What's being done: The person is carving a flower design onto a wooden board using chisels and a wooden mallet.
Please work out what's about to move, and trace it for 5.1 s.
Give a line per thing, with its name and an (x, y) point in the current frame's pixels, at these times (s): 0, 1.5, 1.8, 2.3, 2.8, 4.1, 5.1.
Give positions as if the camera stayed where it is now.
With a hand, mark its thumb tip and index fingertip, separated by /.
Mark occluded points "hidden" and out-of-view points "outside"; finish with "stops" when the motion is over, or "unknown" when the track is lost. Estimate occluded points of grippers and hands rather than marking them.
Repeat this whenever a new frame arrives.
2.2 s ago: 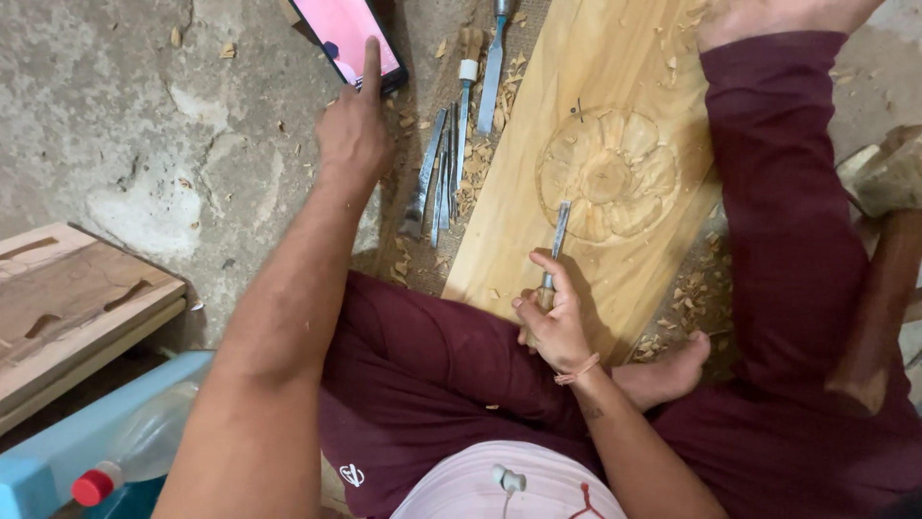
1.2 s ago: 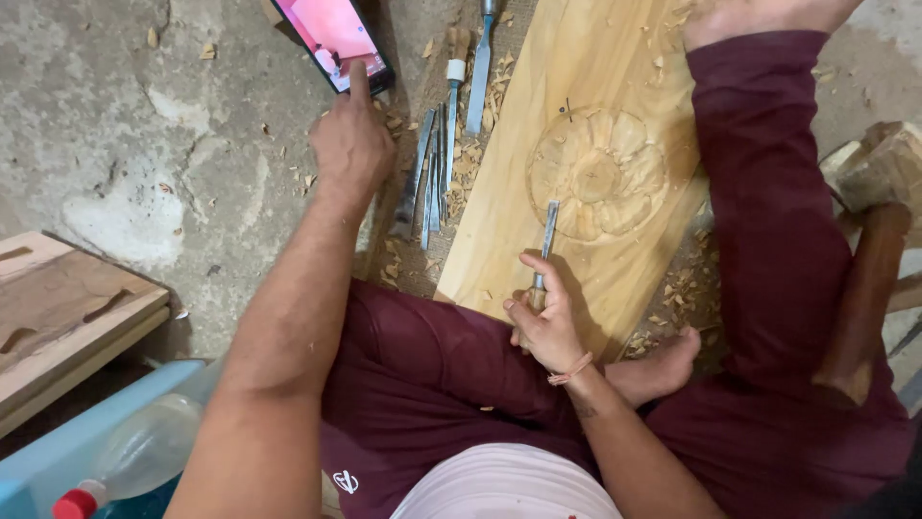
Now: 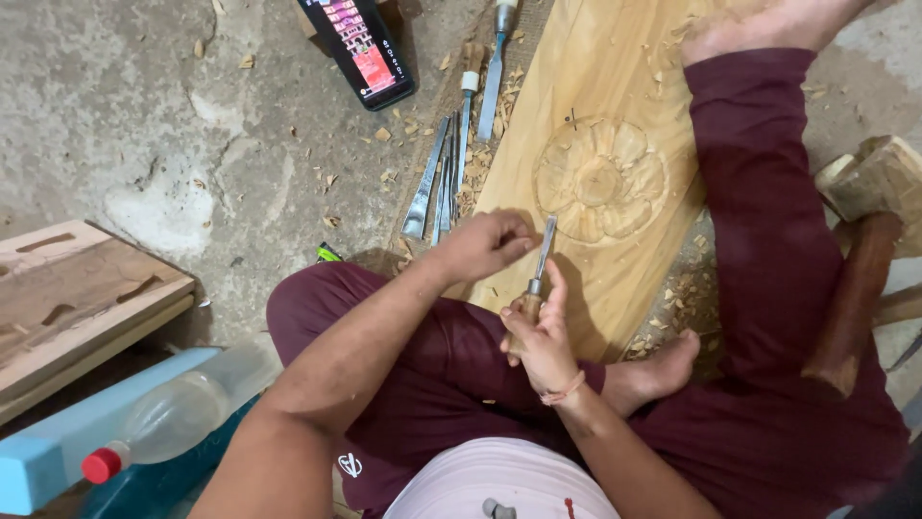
wooden-handled gouge: (534, 287) (559, 287) (556, 285) (568, 283) (548, 276) (527, 270) (538, 281)
left hand: (533, 246)/(525, 243) (551, 240)/(551, 250) (549, 238)/(550, 248) (556, 235)/(561, 244) (555, 223)/(554, 242) (545, 219)/(545, 235) (547, 220)/(540, 246)
right hand: (506, 311)/(552, 260) (560, 300)/(556, 268) (551, 299)/(548, 263) (563, 293)/(561, 258) (536, 287)/(552, 254) (517, 272)/(536, 235) (519, 300)/(542, 248)

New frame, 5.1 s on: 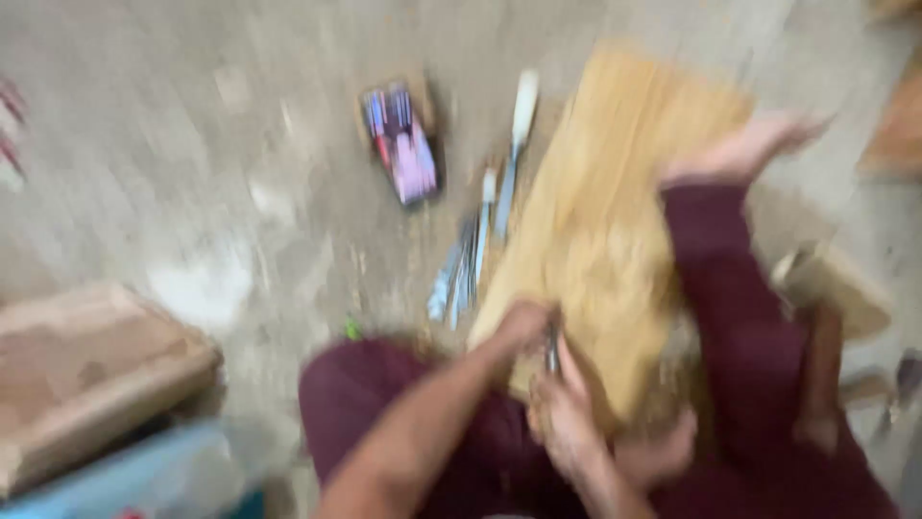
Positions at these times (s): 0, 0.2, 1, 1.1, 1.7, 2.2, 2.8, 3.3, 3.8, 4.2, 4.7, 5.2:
wooden-handled gouge: (552, 363) (565, 365) (550, 344) (555, 351) (557, 350) (583, 345) (576, 347) (570, 348) (567, 344) (562, 346) (543, 340) (433, 240)
left hand: (559, 307)/(552, 331) (573, 317)/(570, 330) (567, 298)/(559, 323) (566, 299)/(554, 322) (567, 303)/(557, 326) (557, 327)/(551, 291) (547, 340)/(563, 310) (572, 312)/(565, 329) (574, 305)/(568, 322) (573, 300)/(566, 322) (552, 288)/(555, 306) (485, 262)/(484, 257)
right hand: (538, 379)/(557, 332) (559, 374)/(569, 343) (534, 364)/(560, 321) (543, 360)/(559, 322) (544, 358)/(556, 321) (565, 359)/(592, 317) (563, 367)/(585, 323) (572, 361)/(573, 324) (564, 357)/(568, 324) (546, 358)/(566, 318) (524, 361)/(553, 306) (566, 396)/(576, 353)

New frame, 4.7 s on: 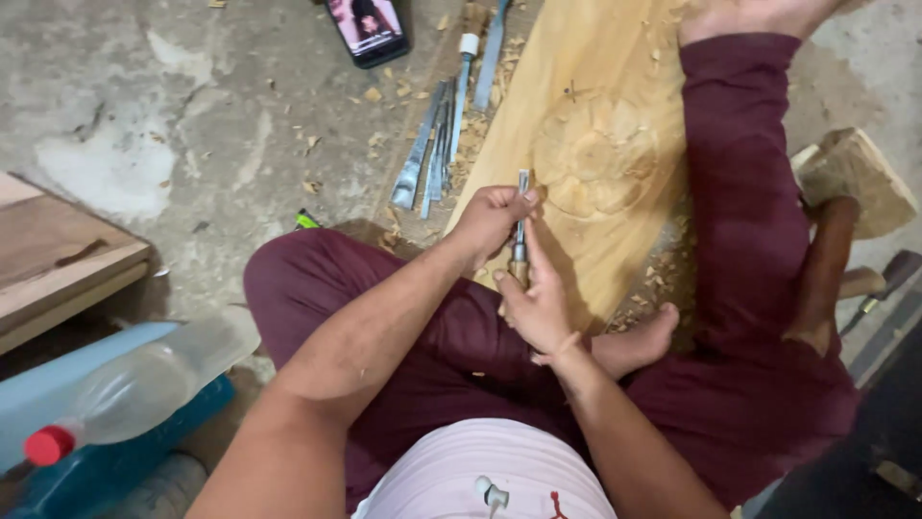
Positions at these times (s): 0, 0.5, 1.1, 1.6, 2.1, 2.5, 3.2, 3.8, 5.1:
wooden-handled gouge: (519, 251) (380, 147) stops
thin all-metal chisel: hidden hidden (460, 181) (509, 195) (515, 198) (525, 221) (515, 134) (489, 141) (507, 160)
wooden mallet: (837, 221) (837, 221) (837, 221) (837, 221) (837, 221) (837, 221) (860, 212) (859, 148) (396, 70)
wooden board with carved flower: (599, 130) (599, 130) (599, 130) (606, 130) (617, 140) (620, 166) (586, 150) stops
left hand: (531, 191)/(534, 212) (452, 161)/(451, 156) (465, 238)/(463, 228) (504, 227)/(489, 207) (512, 241)/(500, 208) (514, 244)/(501, 230) (542, 152)/(545, 146) (524, 151)/(510, 143) (538, 162)/(527, 164)
right hand: (498, 274)/(532, 212) (542, 309)/(555, 264) (586, 306)/(609, 261) (594, 287)/(634, 252) (596, 284)/(622, 263) (598, 313)/(611, 288) (845, 272)/(847, 244) (754, 222)/(807, 163) (513, 63)/(417, 12)

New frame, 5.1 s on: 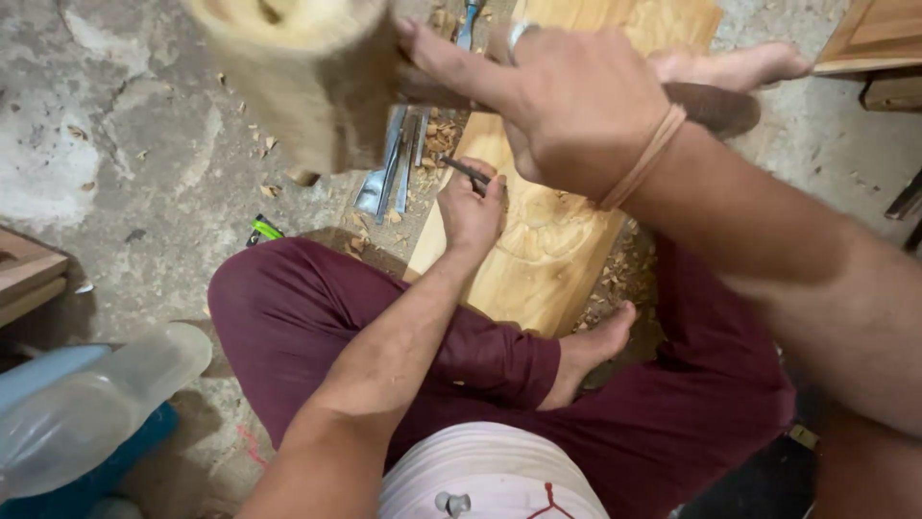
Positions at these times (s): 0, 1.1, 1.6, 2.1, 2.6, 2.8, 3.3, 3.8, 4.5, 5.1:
thin all-metal chisel: (471, 173) (475, 170) (484, 173) (488, 154) (534, 90) (533, 91) (534, 96) (539, 96) (537, 101) (544, 105)
wooden mallet: (367, 84) (398, 106) (433, 110) (655, 167) (704, 141) (699, 51) (718, 129) (676, 93) (610, 36) (597, 4)
left hand: (501, 177)/(490, 178) (502, 175)/(490, 180) (515, 179)/(499, 177) (517, 169)/(504, 162) (546, 130)/(536, 111) (546, 129)/(537, 113) (542, 136)/(531, 120) (543, 138)/(536, 123) (544, 138)/(535, 123) (551, 127)/(543, 113)
right hand: (500, 92)/(402, 33) (498, 138)/(414, 107) (518, 145)/(450, 105) (666, 239)/(686, 164) (672, 215)/(693, 187) (676, 126)/(695, 96) (688, 38)/(695, 43) (654, 47)/(662, 45) (678, 61)/(691, 55) (681, 43)/outside

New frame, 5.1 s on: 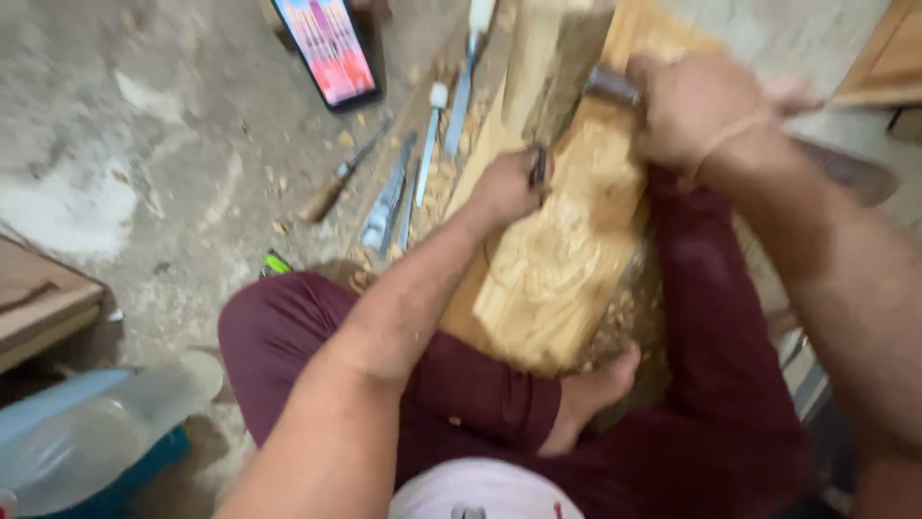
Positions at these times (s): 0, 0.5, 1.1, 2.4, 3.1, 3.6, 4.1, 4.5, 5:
thin all-metal chisel: (540, 170) (552, 153) (544, 165) (542, 178) (540, 164) (533, 174) (534, 190) (533, 201) (606, 188)
wooden mallet: (591, 79) (629, 20) outside (575, 70) (743, 102) (675, 90) (586, 100) (586, 135) (772, 219)
left hand: (548, 190)/(540, 177) (561, 187)/(551, 177) (553, 197)/(545, 188) (544, 208)/(535, 202) (547, 198)/(538, 191) (537, 206)/(529, 200) (541, 214)/(530, 207) (539, 221)/(530, 215) (601, 204)/(610, 202)
right hand: (662, 118)/(653, 79) (675, 88)/(683, 44) (656, 80)/(651, 31) (653, 77)/(671, 84) (697, 113)/(717, 124) (646, 117)/(661, 74) (640, 141)/(639, 67) (651, 194)/(618, 116) (720, 283)/(752, 229)

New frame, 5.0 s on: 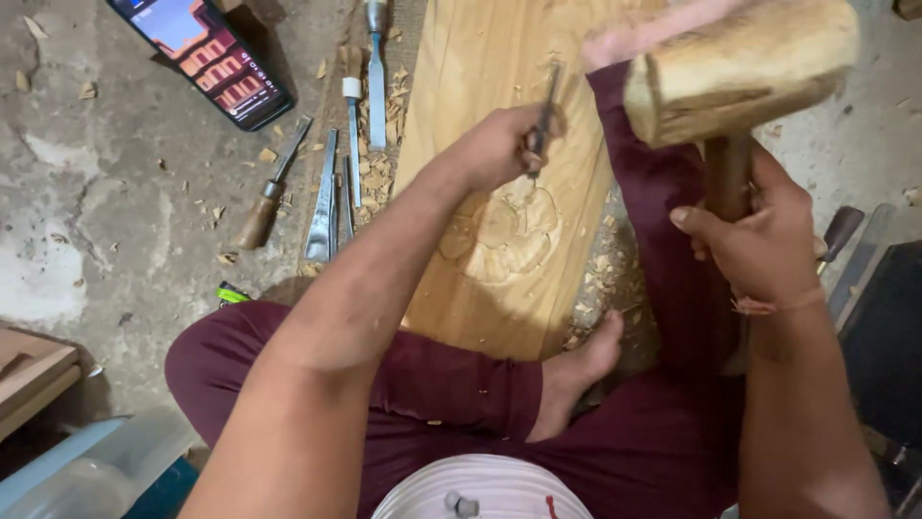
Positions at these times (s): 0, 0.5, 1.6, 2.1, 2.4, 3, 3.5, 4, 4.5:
thin all-metal chisel: (543, 123) (586, 146) (589, 162) (564, 176) (568, 159) (555, 152) (551, 161) (555, 125) (564, 133)
wooden mallet: (730, 123) (872, 182) (726, 128) (684, 162) (787, 100) (706, 150) (674, 154) (777, 118) (740, 171)
left hand: (541, 143)/(550, 138) (551, 174)/(559, 169) (548, 180)/(569, 179) (539, 185)/(556, 183) (535, 177)/(551, 175) (533, 175)/(536, 176) (529, 174)/(536, 173) (526, 152)/(544, 139) (538, 156)/(539, 142)
right hand: (677, 212)/(710, 138) (807, 218)/(810, 219) (716, 218)/(735, 186) (683, 253)/(709, 173) (723, 197)/(794, 144) (669, 247)/(717, 171) (660, 244)/(701, 167) (703, 227)/(778, 141) (698, 270)/(757, 195)

